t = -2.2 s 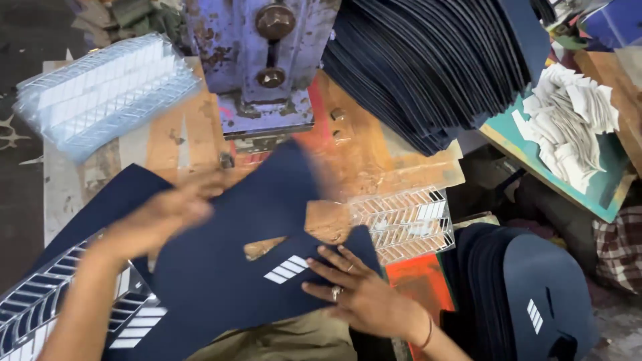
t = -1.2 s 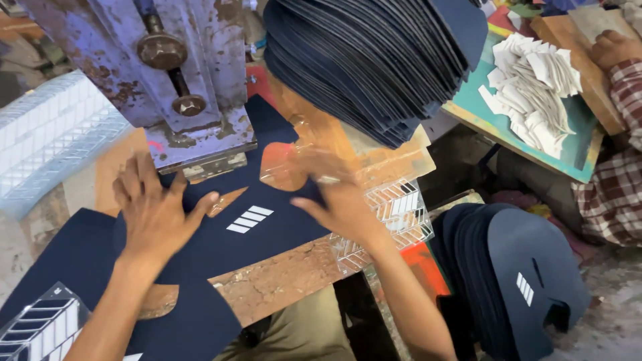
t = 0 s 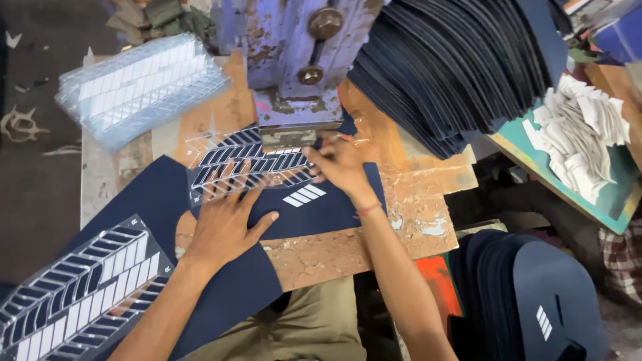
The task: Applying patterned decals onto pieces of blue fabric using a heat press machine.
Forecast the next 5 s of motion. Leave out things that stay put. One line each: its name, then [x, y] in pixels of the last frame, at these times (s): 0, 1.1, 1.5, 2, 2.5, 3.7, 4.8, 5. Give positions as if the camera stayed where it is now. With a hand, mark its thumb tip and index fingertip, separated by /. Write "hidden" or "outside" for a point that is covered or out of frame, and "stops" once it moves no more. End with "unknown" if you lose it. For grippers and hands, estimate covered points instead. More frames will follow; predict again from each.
navy fabric shoe upper: [135, 261] [135, 261] [135, 261] [135, 261] [203, 308] [144, 323] hidden hidden
navy fabric shoe upper: [281, 191] [284, 183] [286, 198] [286, 198] [286, 198] [286, 198] [304, 190] [300, 183]
clear sheet of white decals: [85, 293] [85, 293] [85, 293] [174, 312] [165, 322] [406, 219] [424, 208] [432, 213]
clear sheet of white decals: [251, 165] [254, 162] [256, 175] [256, 175] [256, 175] [256, 175] [278, 180] [267, 182]
left hand: [275, 215]/[262, 176] [269, 213]/[259, 173] [241, 230]/[228, 178] [186, 291]/[131, 260] [198, 299]/[164, 264] [69, 358]/[37, 353] [288, 170]/[253, 119] [294, 168]/[272, 131]
right hand: [310, 154]/[314, 138] [312, 158]/[312, 146] [323, 177]/[327, 168] [216, 256]/[201, 217] [181, 248]/[180, 247] [402, 204]/[413, 184] [413, 217]/[413, 210] [469, 171]/[485, 162]

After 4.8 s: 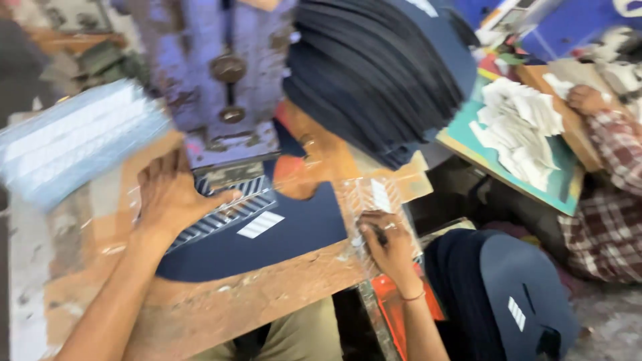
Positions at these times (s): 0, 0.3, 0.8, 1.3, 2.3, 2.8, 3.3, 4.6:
navy fabric shoe upper: [241, 216] [244, 208] [214, 238] [106, 340] [108, 300] stops
navy fabric shoe upper: [426, 30] [426, 30] hidden hidden [236, 210] [245, 213] [231, 213] [235, 210]
clear sheet of white decals: [373, 216] [382, 219] [382, 219] [382, 219] [382, 219] [386, 225] [397, 235] [277, 170]
clear sheet of white decals: [216, 209] [209, 211] [184, 239] [67, 360] [78, 309] stops
left hand: [233, 195]/[190, 149] [242, 192]/[217, 158] [193, 217]/[164, 179] [74, 340]/[36, 314] [230, 199]/[173, 165] [236, 198]/[203, 168] [235, 228]/[226, 193] [238, 226]/[218, 190]
right hand: [364, 226]/[363, 219] [399, 178]/[411, 168] [413, 24]/[419, 5] [420, 152]/[411, 105] [279, 186]/[286, 153] [416, 268]/[424, 263] [418, 219]/[425, 189] [303, 149]/[307, 137]

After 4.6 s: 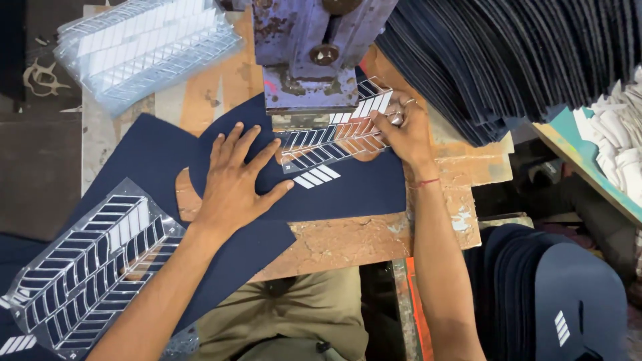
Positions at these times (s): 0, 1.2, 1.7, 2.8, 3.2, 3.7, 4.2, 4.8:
navy fabric shoe upper: [145, 246] [201, 322] [202, 288] [123, 319] outside outside stops
navy fabric shoe upper: [291, 168] [297, 182] [297, 182] [297, 182] [297, 182] [297, 182] [312, 170] [303, 166]
clear sheet of white decals: [336, 130] [346, 142] stops
clear sheet of white decals: [98, 269] [203, 296] [201, 267] [403, 174] [389, 150] outside hidden hidden
clear sheet of white decals: hidden hidden hidden hidden hidden [162, 72] [175, 49] [110, 32]
left hand: [289, 186]/[276, 143] [210, 277]/[189, 222] [227, 261]/[204, 207] [79, 316]/[47, 307] outside [55, 204]/outside [142, 71]/[87, 58] [40, 62]/[25, 38]
right hand: [373, 114]/[380, 100] [230, 263]/[215, 205] [222, 202]/[225, 201] [432, 197]/[442, 185] [417, 173]/[430, 163] outside [419, 229]/[426, 223] [400, 232]/[406, 229]

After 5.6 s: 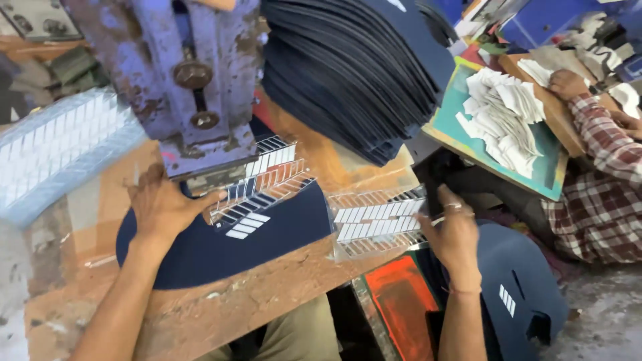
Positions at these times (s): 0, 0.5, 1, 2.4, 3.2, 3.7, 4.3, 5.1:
navy fabric shoe upper: [221, 221] [133, 293] [60, 337] [60, 337] [60, 337] [60, 337] [60, 337] [195, 314]
navy fabric shoe upper: [411, 25] [395, 32] [230, 254] [225, 220] [222, 224] [222, 224] [224, 217] [215, 211]
clear sheet of white decals: [259, 183] [117, 282] [63, 316] [63, 316] [63, 316] [63, 316] [63, 316] [204, 305]
clear sheet of white decals: [379, 221] [375, 220] [375, 220] [411, 212] [259, 181] [258, 183] [258, 176] [250, 174]
left hand: [224, 198]/[177, 164] [82, 322]/[10, 304] [106, 218]/[142, 203] [232, 238]/[219, 204] [233, 240]/[205, 206] [232, 237]/[209, 205] [229, 233]/[207, 199] [163, 326]/[151, 302]
right hand: [417, 213]/[437, 196] [395, 40]/[402, 29] [323, 286]/[292, 278] [431, 216]/[440, 211] [283, 173]/[283, 159] [283, 166]/[285, 152] [282, 165]/[282, 153] [242, 275]/[262, 193]

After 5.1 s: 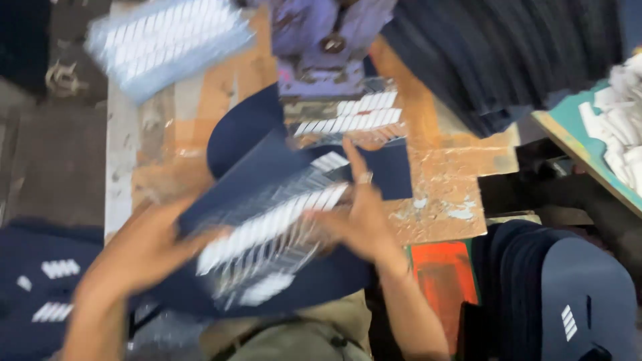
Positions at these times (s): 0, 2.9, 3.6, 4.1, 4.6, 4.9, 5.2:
navy fabric shoe upper: hidden outside [319, 204] [315, 155] [320, 160] [319, 158] [314, 160]
clear sheet of white decals: [271, 231] [439, 229] [439, 229] [439, 229] [440, 195] [533, 217] [403, 226]
right hand: [309, 215]/[349, 142] [590, 13]/outside [360, 292]/[351, 258] [353, 150]/[366, 114] [443, 202]/[508, 179] [551, 228]/[552, 233] [488, 204]/[493, 197]

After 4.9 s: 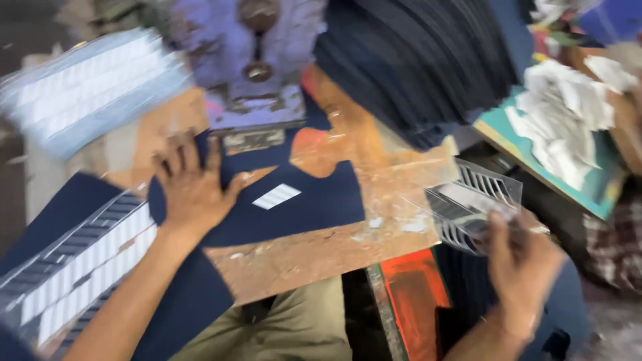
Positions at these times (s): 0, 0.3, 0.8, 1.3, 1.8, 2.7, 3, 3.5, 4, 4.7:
navy fabric shoe upper: [105, 276] [105, 276] [105, 276] [105, 276] [105, 276] [194, 294] [217, 272] [211, 306] outside hidden
clear sheet of white decals: [473, 206] [344, 242] [262, 161] [254, 163] [254, 162] [251, 168] [251, 168] [251, 168] [251, 168] [270, 172]
clear sheet of white decals: [80, 271] [80, 271] [80, 271] [80, 271] [80, 271] [201, 287] [222, 250] [392, 191] [384, 182] [413, 221]
left hand: [244, 178]/[211, 140] [239, 206]/[219, 164] [248, 211]/[189, 155] [243, 203]/[217, 165] [243, 202]/[216, 163] [151, 311]/[142, 271] [202, 201]/[206, 218] [182, 300]/[164, 263] outside [258, 165]/[214, 130]
right hand: [487, 215]/[490, 219] [414, 207]/[418, 199] [305, 140]/[310, 135] [298, 137]/[307, 132] [299, 137]/[309, 133] [268, 277]/[289, 179] [280, 252]/[282, 246] [441, 196]/[444, 196] [435, 185]/[439, 183] [449, 208]/[464, 198]

